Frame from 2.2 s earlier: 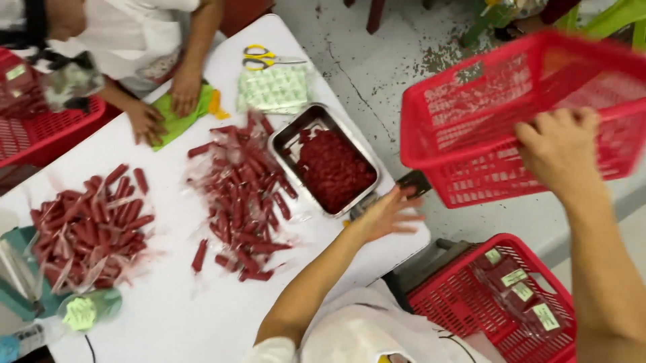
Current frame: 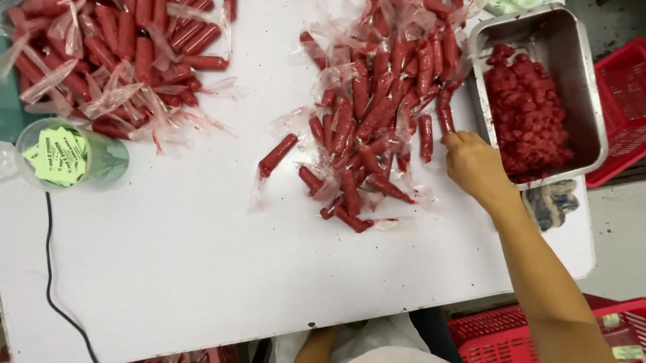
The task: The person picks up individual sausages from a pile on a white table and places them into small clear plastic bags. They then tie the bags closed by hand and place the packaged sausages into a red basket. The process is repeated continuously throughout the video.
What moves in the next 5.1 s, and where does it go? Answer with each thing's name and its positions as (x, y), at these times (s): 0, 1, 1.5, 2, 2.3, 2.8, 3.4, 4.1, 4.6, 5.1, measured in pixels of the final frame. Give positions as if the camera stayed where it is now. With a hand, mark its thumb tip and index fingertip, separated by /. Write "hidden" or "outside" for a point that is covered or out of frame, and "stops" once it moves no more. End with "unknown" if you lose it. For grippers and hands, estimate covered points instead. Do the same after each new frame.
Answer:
red sausage in clear wrap: (445, 117) (450, 341) (392, 313) (371, 307) (363, 290) (356, 297) (336, 294) hidden hidden hidden
red sausage in clear wrap: (278, 155) (278, 155) (278, 155) (278, 155) (278, 155) (278, 155) (278, 155) (323, 226) (353, 271) (330, 266)
right hand: (447, 153)/(444, 147) (472, 309)/(470, 317) (420, 301)/(427, 313) (386, 299)/(385, 308) (374, 287)/(367, 296) (360, 293)/(354, 291) (344, 266)/(344, 269) (294, 187)/(284, 173) (367, 258)/(358, 265) (340, 292)/(335, 284)

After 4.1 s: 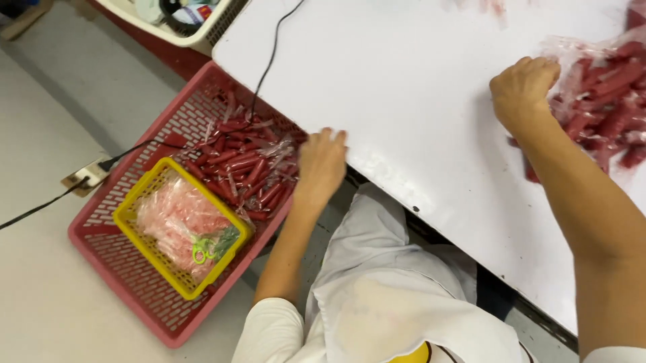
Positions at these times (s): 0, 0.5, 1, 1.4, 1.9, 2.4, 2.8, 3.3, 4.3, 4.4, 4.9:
red sausage in clear wrap: (515, 140) (505, 195) (475, 183) (542, 243) (526, 235) (491, 242) (481, 233) (496, 224) (436, 200) (365, 173) hidden
red sausage in clear wrap: (538, 159) (538, 159) (538, 159) (538, 159) (538, 159) (538, 159) (538, 159) (538, 159) (538, 159) (538, 159) (517, 238)
left hand: (351, 150)/(343, 131) (556, 166)/(554, 185) (489, 179)/(492, 186) (610, 240)/(592, 245) (584, 235)/(577, 245) (501, 248)/(507, 246) (503, 222)/(504, 213) (508, 219)/(509, 220) (451, 208)/(448, 206) (388, 185)/(385, 181) (548, 239)/(550, 228)
right hand: (515, 96)/(517, 81) (577, 167)/(569, 162) (495, 189)/(502, 176) (603, 240)/(624, 242) outside (527, 245)/(518, 241) (516, 226)/(509, 228) (511, 227)/(513, 218) (555, 201)/(550, 202) (559, 199)/(566, 192) (587, 224)/(588, 223)

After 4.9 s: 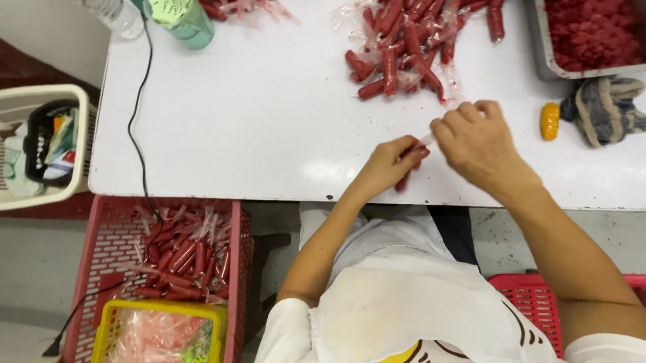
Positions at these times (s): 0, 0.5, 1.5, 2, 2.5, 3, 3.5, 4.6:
red sausage in clear wrap: (409, 169) (360, 173) (419, 122) (389, 130) (397, 170) (388, 162) (399, 151) hidden
red sausage in clear wrap: (429, 78) (429, 78) (429, 78) (429, 78) (429, 78) (429, 78) (429, 78) (418, 176)
left hand: (422, 156)/(420, 146) (363, 155)/(373, 160) (429, 118)/(434, 125) (387, 160)/(384, 153) (400, 162)/(396, 160) (383, 157)/(384, 158) (406, 154)/(405, 149) (436, 137)/(441, 153)
right hand: (437, 127)/(436, 126) (377, 158)/(364, 140) (558, 54)/(547, 20) (393, 166)/(389, 164) (405, 161)/(401, 152) (394, 158)/(388, 150) (410, 139)/(408, 144) (439, 127)/(442, 126)

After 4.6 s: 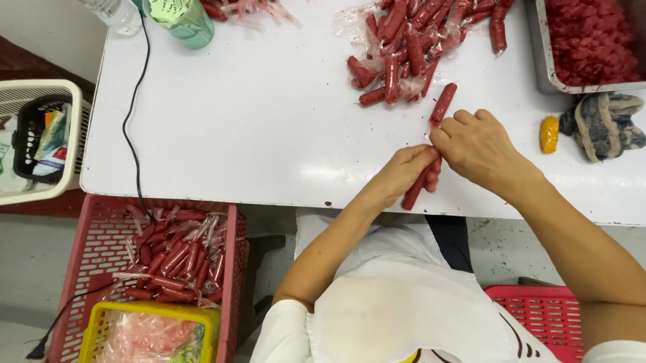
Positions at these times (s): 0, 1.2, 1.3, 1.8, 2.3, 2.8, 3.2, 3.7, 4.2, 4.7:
red sausage in clear wrap: (416, 188) (382, 181) (384, 181) (369, 178) (378, 177) (399, 173) (372, 171) (389, 163) (251, 202) hidden
red sausage in clear wrap: (443, 104) (443, 104) (443, 104) (443, 104) (443, 104) (443, 104) (443, 104) (443, 104) (441, 107) (389, 187)
left hand: (436, 150)/(440, 166) (386, 168)/(384, 163) (389, 170)/(386, 166) (365, 166)/(365, 166) (375, 172)/(375, 179) (392, 166)/(394, 166) (367, 159)/(372, 157) (401, 164)/(395, 161) (271, 202)/(265, 203) (406, 157)/(410, 166)
right hand: (438, 139)/(442, 139) (401, 167)/(389, 171) (403, 168)/(393, 169) (378, 169)/(371, 164) (381, 172)/(377, 165) (398, 170)/(393, 165) (376, 160)/(371, 157) (403, 147)/(400, 152) (419, 145)/(433, 145) (418, 159)/(409, 145)

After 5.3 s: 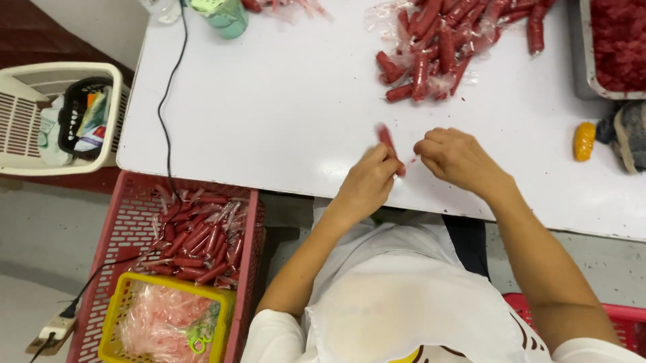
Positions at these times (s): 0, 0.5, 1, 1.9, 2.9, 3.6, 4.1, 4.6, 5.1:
red sausage in clear wrap: (390, 148) (399, 156) (432, 140) (417, 145) hidden hidden hidden hidden hidden
red sausage in clear wrap: hidden hidden hidden hidden hidden (459, 118) (403, 179) (388, 155) (413, 138)
left hand: (397, 177)/(400, 174) (394, 166)/(396, 156) (427, 144)/(425, 143) (411, 143)/(413, 147) (270, 189)/(264, 198) (470, 126)/(477, 97) (411, 150)/(424, 160) (396, 168)/(399, 168) (396, 160)/(395, 157)
right hand: (418, 153)/(427, 159) (405, 157)/(410, 168) (441, 143)/(432, 142) (420, 143)/(415, 139) (385, 79)/(398, 64) (486, 90)/(481, 85) (441, 84)/(433, 91) (418, 163)/(413, 160) (408, 163)/(408, 163)

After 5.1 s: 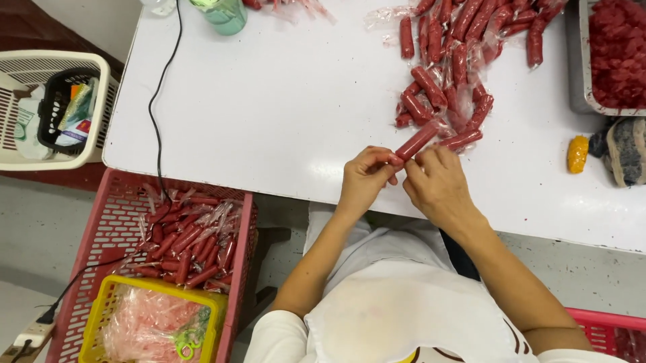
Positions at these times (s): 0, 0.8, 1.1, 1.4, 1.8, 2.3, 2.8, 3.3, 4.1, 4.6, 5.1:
red sausage in clear wrap: (416, 143) (389, 169) (381, 164) (385, 167) (417, 151) (397, 174) (420, 168) (430, 177) hidden hidden hidden
red sausage in clear wrap: (460, 141) (460, 141) (460, 141) (460, 141) (460, 141) (460, 141) (460, 141) (460, 141) (446, 179) (397, 178) (427, 208)
small yellow tool: (577, 154) (500, 158) (472, 159) (417, 175) (580, 157) (580, 157) (580, 157) (580, 157) (580, 157) (580, 157) hidden
left hand: (398, 164)/(398, 161) (388, 152)/(386, 151) (369, 150)/(367, 149) (371, 152)/(369, 150) (419, 151)/(417, 147) (401, 155)/(400, 152) (417, 166)/(417, 167) (435, 175)/(434, 175) (460, 154)/(457, 160) (412, 173)/(412, 186) (405, 192)/(404, 186)
right hand: (409, 169)/(410, 168) (548, 151)/(560, 143) (480, 170)/(474, 156) (423, 186)/(414, 171) (515, 154)/(514, 140) (409, 156)/(406, 151) (420, 155)/(418, 153) (468, 137)/(467, 141) (492, 115)/(484, 122) (440, 127)/(441, 122) (413, 177)/(406, 176)

